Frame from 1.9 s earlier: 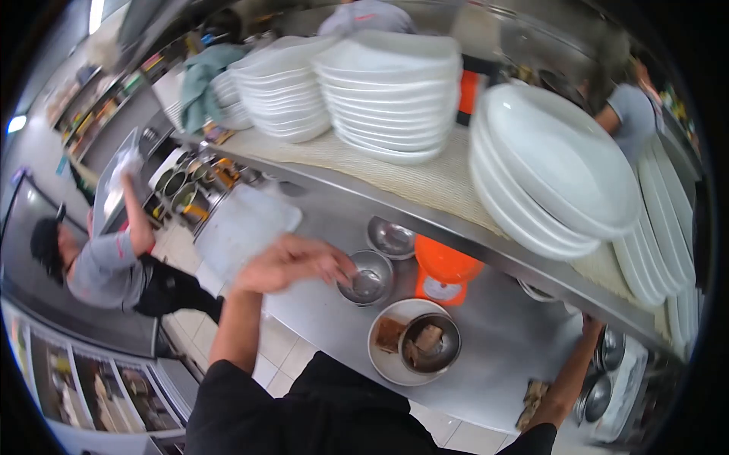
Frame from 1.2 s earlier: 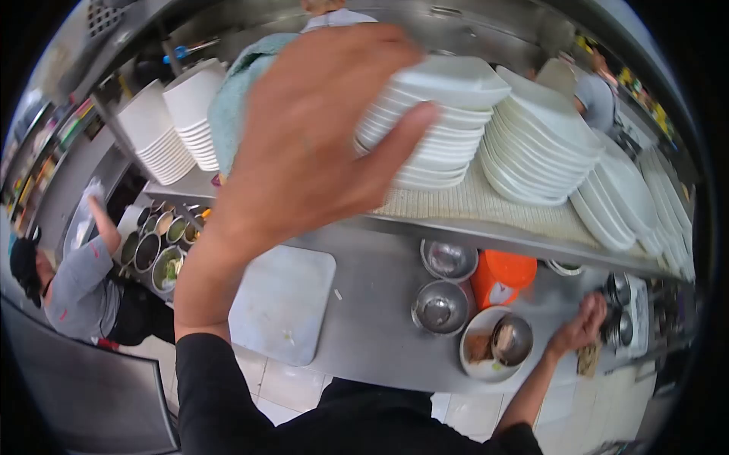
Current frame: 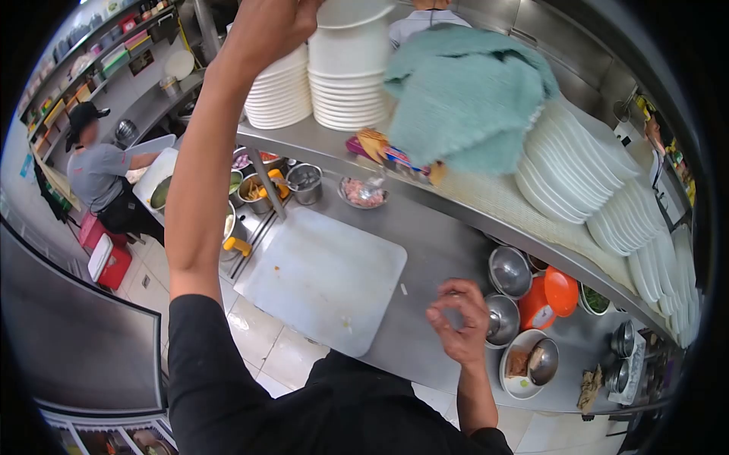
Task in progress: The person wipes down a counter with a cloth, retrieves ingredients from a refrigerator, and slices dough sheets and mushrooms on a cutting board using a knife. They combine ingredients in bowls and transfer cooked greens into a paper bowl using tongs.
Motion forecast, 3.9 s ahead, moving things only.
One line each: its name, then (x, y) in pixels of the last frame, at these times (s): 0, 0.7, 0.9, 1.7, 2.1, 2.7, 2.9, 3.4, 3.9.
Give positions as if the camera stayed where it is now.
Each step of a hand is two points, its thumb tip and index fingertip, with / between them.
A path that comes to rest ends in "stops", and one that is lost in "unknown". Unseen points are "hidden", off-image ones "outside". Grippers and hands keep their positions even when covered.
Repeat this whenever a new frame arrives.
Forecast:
white paper bowl: (351, 23) (378, 274) (424, 315) (580, 362) (572, 363) stops
metal tongs: hidden hidden hidden (440, 310) (519, 342) (591, 329) (596, 324) (609, 323) (591, 346)
steel colander: (595, 299) (595, 299) (595, 299) (595, 299) (595, 299) (596, 317) (597, 321) (605, 328) (602, 333)
cooked greens: (595, 299) (595, 299) (595, 299) (595, 299) (595, 299) (594, 319) (596, 323) (607, 326) (598, 342)
left hand: outside (312, 186)/(309, 182) (308, 181)/(308, 173) (430, 332)/(440, 314) (516, 352)/(513, 350) (588, 333)/(582, 342) (593, 327)/(586, 336) (608, 327)/(602, 321) (589, 351)/(585, 345)
right hand: (428, 313)/(436, 306) (401, 286)/(406, 274) (440, 332)/(450, 320) (579, 376)/(580, 371) (591, 348)/(590, 355) (601, 333)/(597, 335) (605, 334)/(600, 339) (612, 346)/(609, 347) (607, 352)/(606, 353)

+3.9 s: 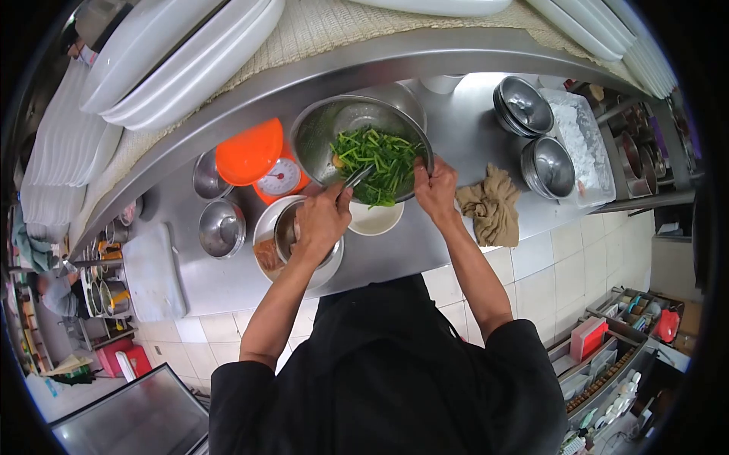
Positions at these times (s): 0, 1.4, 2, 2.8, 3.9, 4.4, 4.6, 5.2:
metal tongs: (357, 179) (348, 195) (332, 180) (350, 199) (350, 204) (346, 214) (352, 194) (347, 209)
cooked greens: (375, 163) (377, 175) (377, 170) (374, 183) (364, 193) (365, 205) (359, 225) (359, 225)
left hand: (347, 192)/(341, 185) (342, 209)/(336, 208) (326, 195)/(318, 188) (346, 209)/(338, 199) (344, 217)/(338, 214) (335, 225)/(328, 220) (345, 209)/(337, 204) (334, 224)/(327, 216)
right hand: (420, 163)/(421, 166) (420, 179)/(420, 177) (425, 173)/(425, 171) (421, 176)/(422, 175) (419, 182)/(420, 183) (422, 186)/(424, 187) (421, 189)/(422, 191) (419, 181)/(420, 182)

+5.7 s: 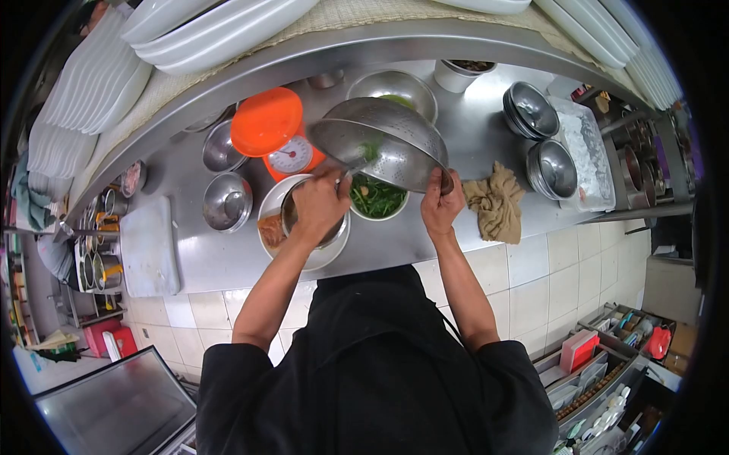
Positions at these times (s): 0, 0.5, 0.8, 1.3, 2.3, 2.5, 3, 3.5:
white paper bowl: (378, 196) (378, 196) (378, 196) (378, 196) (370, 186) (364, 189) (395, 208) (360, 244)
metal tongs: (352, 171) (362, 202) (361, 198) (381, 189) (342, 186) (227, 197) (102, 217) hidden
steel colander: (379, 142) (407, 106) (407, 108) (389, 92) (378, 98) stops
cooked greens: (378, 197) (378, 197) (378, 197) (378, 197) (354, 179) (328, 191) (366, 209) (327, 242)
left hand: (346, 181)/(340, 176) (351, 213)/(345, 205) (348, 213)/(342, 202) (375, 201)/(371, 195) (334, 202)/(327, 190) (221, 215)/(221, 211) (108, 222)/(108, 224) (113, 211)/(110, 214)
right hand: (434, 174)/(434, 177) (446, 140)/(445, 142) (435, 134)/(428, 139) (410, 105)/(410, 113) (411, 184)/(412, 183) (402, 198)/(403, 196) (428, 235)/(432, 223) (402, 281)/(407, 271)

